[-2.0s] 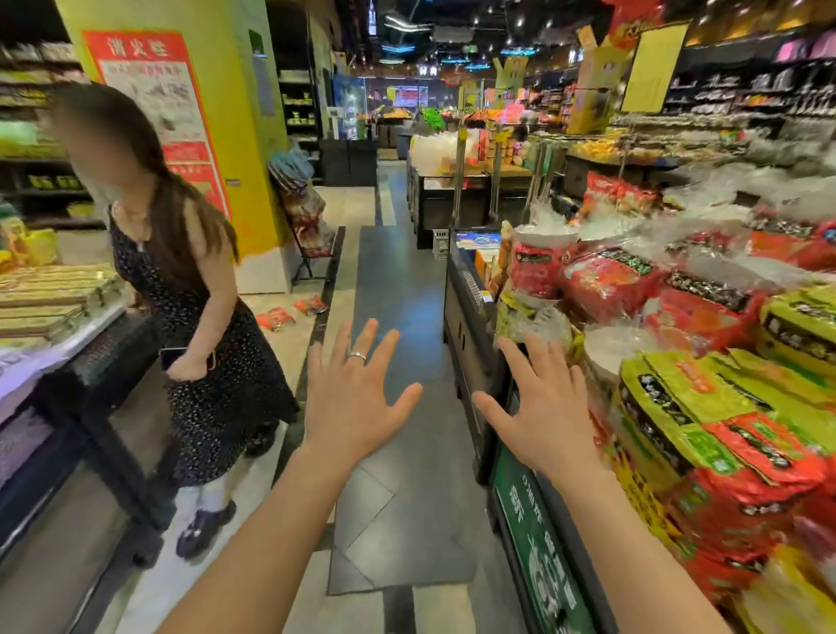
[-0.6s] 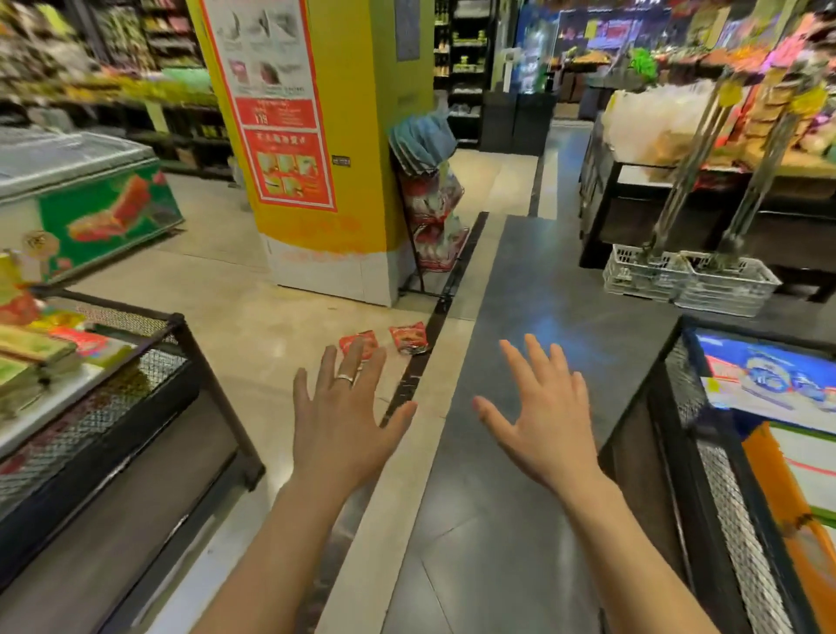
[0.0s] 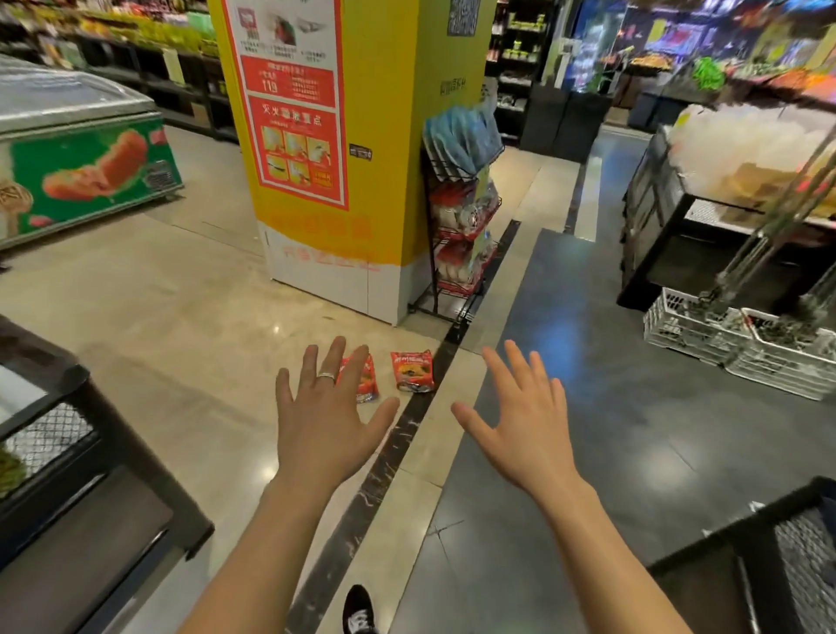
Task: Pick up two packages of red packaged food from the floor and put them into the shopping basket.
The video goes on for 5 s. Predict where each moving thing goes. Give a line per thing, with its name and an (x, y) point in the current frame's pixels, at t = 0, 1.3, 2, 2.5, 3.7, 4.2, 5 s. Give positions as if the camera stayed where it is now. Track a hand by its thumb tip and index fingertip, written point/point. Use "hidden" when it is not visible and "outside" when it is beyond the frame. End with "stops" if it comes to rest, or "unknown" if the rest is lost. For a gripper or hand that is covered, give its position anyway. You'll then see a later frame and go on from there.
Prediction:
red noodle packet: (361, 376) (361, 376) (361, 376) (374, 372) (400, 199) (483, 110) (659, 294)
red noodle packet: (413, 371) (413, 371) (413, 371) (414, 371) (449, 204) (542, 128) (608, 397)
left hand: (394, 393)/(363, 341) (395, 272)/(378, 274) (378, 375)/(369, 367) (380, 364)/(356, 370) (408, 203)/(398, 202) (484, 126)/(483, 118) (636, 298)/(677, 280)
right hand: (456, 396)/(484, 341) (418, 273)/(425, 272) (400, 372)/(408, 367) (411, 365)/(430, 367) (442, 204)/(453, 206) (531, 137)/(554, 134) (558, 339)/(636, 417)

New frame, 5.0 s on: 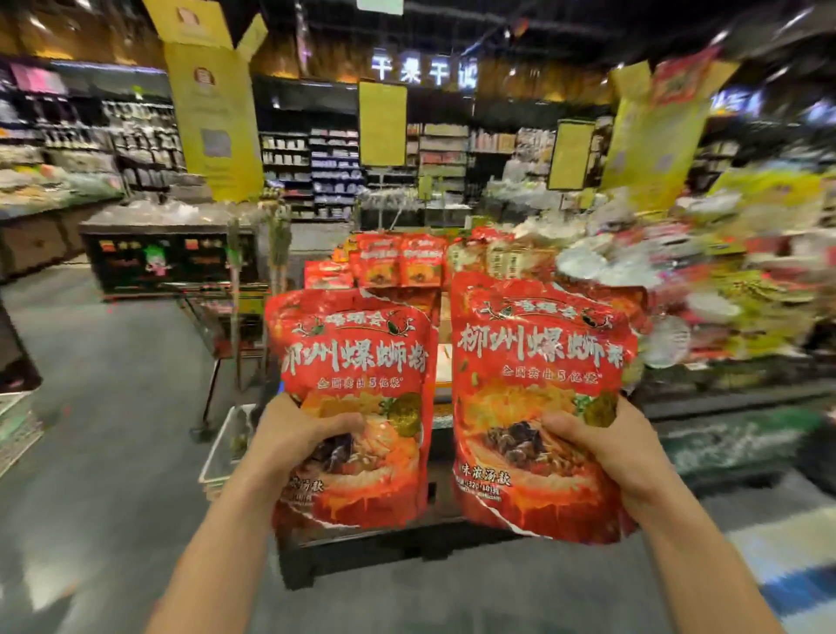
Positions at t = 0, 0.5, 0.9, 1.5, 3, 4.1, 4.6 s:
red noodle packet: (354, 410) (712, 364) (833, 343) outside outside outside outside
red noodle packet: (543, 407) outside outside outside outside outside outside
left hand: (370, 424)/(344, 396) (720, 381)/(690, 353) outside/(818, 336) outside outside outside outside
right hand: (542, 427)/(556, 390) outside outside outside outside outside outside

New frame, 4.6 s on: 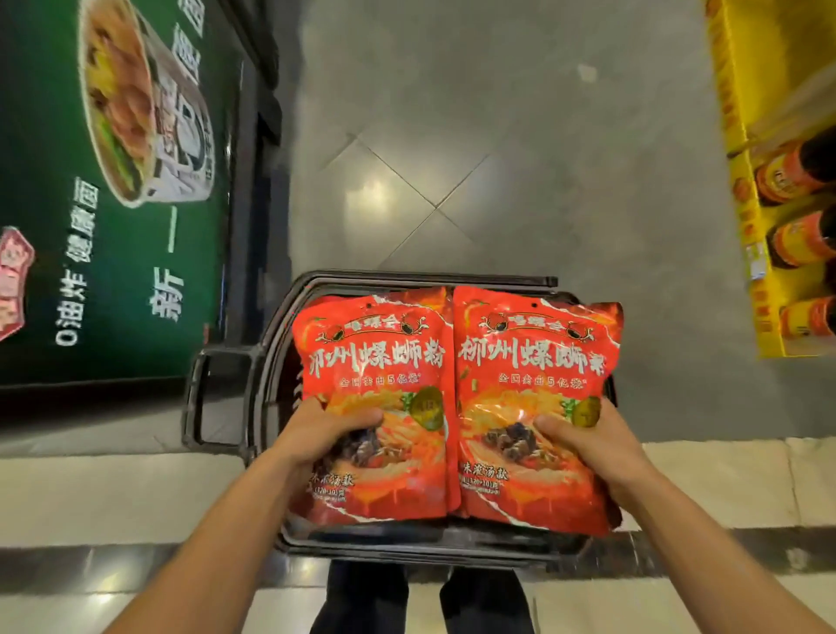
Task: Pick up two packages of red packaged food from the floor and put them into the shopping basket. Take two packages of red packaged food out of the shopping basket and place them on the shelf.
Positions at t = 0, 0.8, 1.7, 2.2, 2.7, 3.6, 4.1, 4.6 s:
red noodle packet: (375, 405) (378, 400) (369, 399) (369, 399) (369, 399) (369, 399) (381, 471) hidden
red noodle packet: (536, 409) (521, 406) (519, 419) (519, 419) (519, 419) (519, 419) (596, 456) hidden
black shopping basket: (431, 418) (431, 418) (431, 418) (431, 418) (431, 418) (438, 409) (492, 463) hidden
left hand: (395, 428)/(374, 398) (435, 429)/(412, 372) (392, 452)/(348, 381) (147, 482)/(72, 447) (375, 458)/(301, 492) (417, 497)/(367, 556) outside unknown
right hand: (528, 422)/(548, 390) (461, 413)/(496, 359) (507, 480)/(526, 377) (288, 325)/(371, 225) (426, 310)/(403, 268) (431, 327)/(390, 286) (462, 344)/(388, 287) unknown

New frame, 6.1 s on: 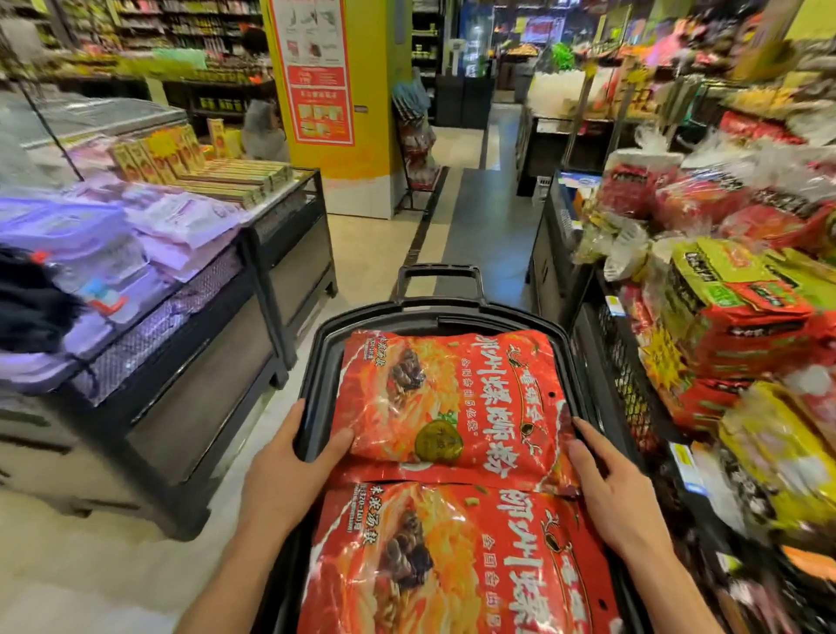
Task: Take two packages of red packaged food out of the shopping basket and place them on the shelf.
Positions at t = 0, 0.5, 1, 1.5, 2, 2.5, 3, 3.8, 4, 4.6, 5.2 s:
red noodle packet: (452, 408) (443, 242) (451, 182) (456, 154) (467, 135) (483, 128) (505, 122) (549, 155) (550, 169) (548, 205) (550, 206)
red noodle packet: (457, 565) (426, 302) (448, 215) (452, 177) (458, 151) (477, 141) (489, 136) (523, 161) (523, 173) (522, 209) (528, 215)
black shopping basket: (451, 490) (433, 287) (447, 213) (453, 181) (462, 157) (479, 149) (497, 143) (532, 175) (532, 189) (531, 224) (536, 228)
left hand: (361, 424)/(307, 388) (387, 236)/(364, 228) (415, 175)/(392, 174) (430, 149)/(413, 153) (444, 129)/(433, 134) (465, 122)/(454, 128) (490, 118)/(486, 120) (538, 152)/(540, 156) (540, 167)/(543, 171) (538, 204)/(542, 205) (534, 205)/(533, 206)
right hand: (571, 438)/(569, 416) (505, 262)/(517, 257) (494, 196)/(501, 194) (490, 163)/(496, 161) (494, 146)/(500, 144) (506, 138)/(511, 138) (520, 134)/(527, 135) (547, 168)/(554, 171) (546, 179)/(552, 187) (541, 218)/(547, 223) (553, 223)/(561, 225)

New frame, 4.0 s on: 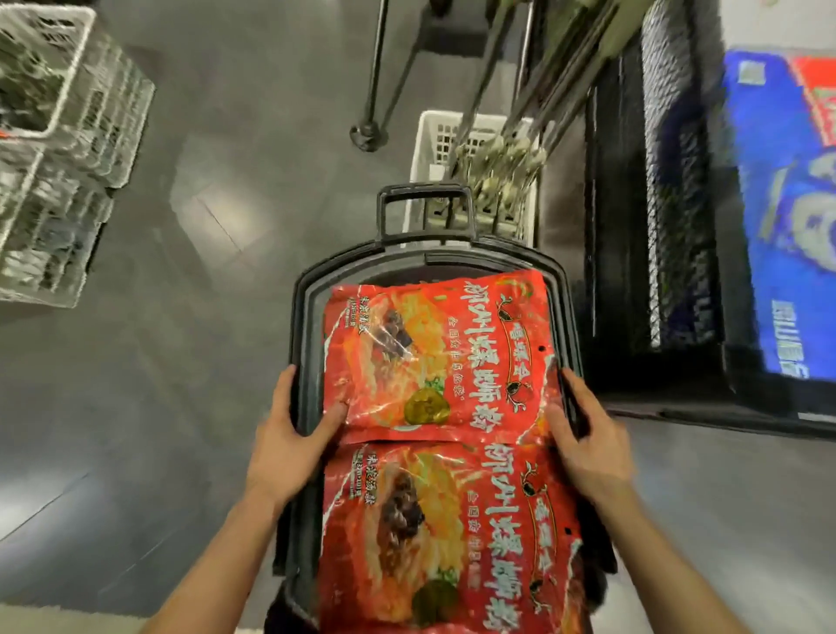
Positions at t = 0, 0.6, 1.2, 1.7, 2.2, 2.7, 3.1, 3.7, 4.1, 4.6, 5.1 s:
red noodle packet: (438, 358) (404, 337) (391, 327) (389, 327) (385, 329) (383, 329) (375, 332) (262, 122) hidden hidden hidden
red noodle packet: (448, 536) (404, 440) (442, 417) (478, 348) (482, 351) (476, 346) (465, 344) (496, 155) hidden hidden hidden
black shopping basket: (441, 438) (410, 390) (412, 371) (421, 352) (421, 352) (421, 352) (421, 352) (421, 352) (421, 352) hidden hidden
left hand: (349, 404)/(294, 361) (354, 365)/(322, 339) (361, 381)/(320, 376) (415, 402)/(368, 404) (377, 326)/(338, 324) (387, 328)/(369, 324) (381, 341)/(368, 333) (238, 136)/(263, 133) unknown
right hand: (549, 403)/(563, 364) (470, 375)/(487, 355) (464, 329)/(471, 303) (452, 345)/(470, 317) (493, 363)/(541, 364) (474, 349)/(492, 354) (459, 352)/(476, 347) (488, 202)/(514, 185) unknown

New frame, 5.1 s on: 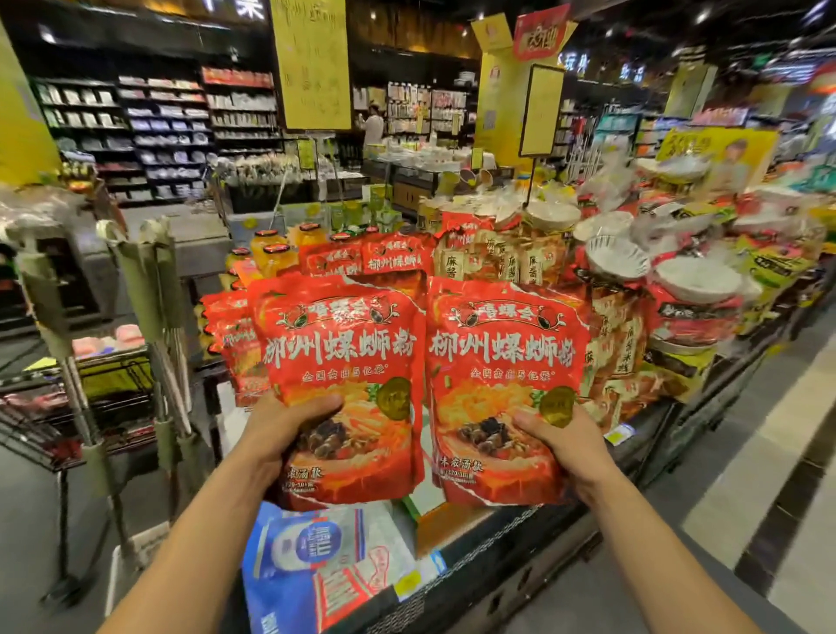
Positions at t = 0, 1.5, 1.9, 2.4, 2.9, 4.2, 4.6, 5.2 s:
red noodle packet: (344, 392) (343, 298) (344, 299) (346, 305) (339, 303) (339, 303) (339, 303) hidden
red noodle packet: (506, 392) (408, 282) (408, 289) (410, 287) (405, 284) (405, 284) hidden hidden
left hand: (343, 408)/(328, 383) (354, 304)/(336, 312) (352, 304)/(310, 302) (367, 341)/(354, 305) (360, 337)/(350, 305) (349, 367)/(306, 347) outside outside
right hand: (510, 423)/(522, 402) (409, 293)/(416, 289) (417, 303)/(433, 284) (406, 332)/(409, 297) (406, 335)/(408, 300) (378, 345)/(361, 316) (268, 556)/(224, 502) outside

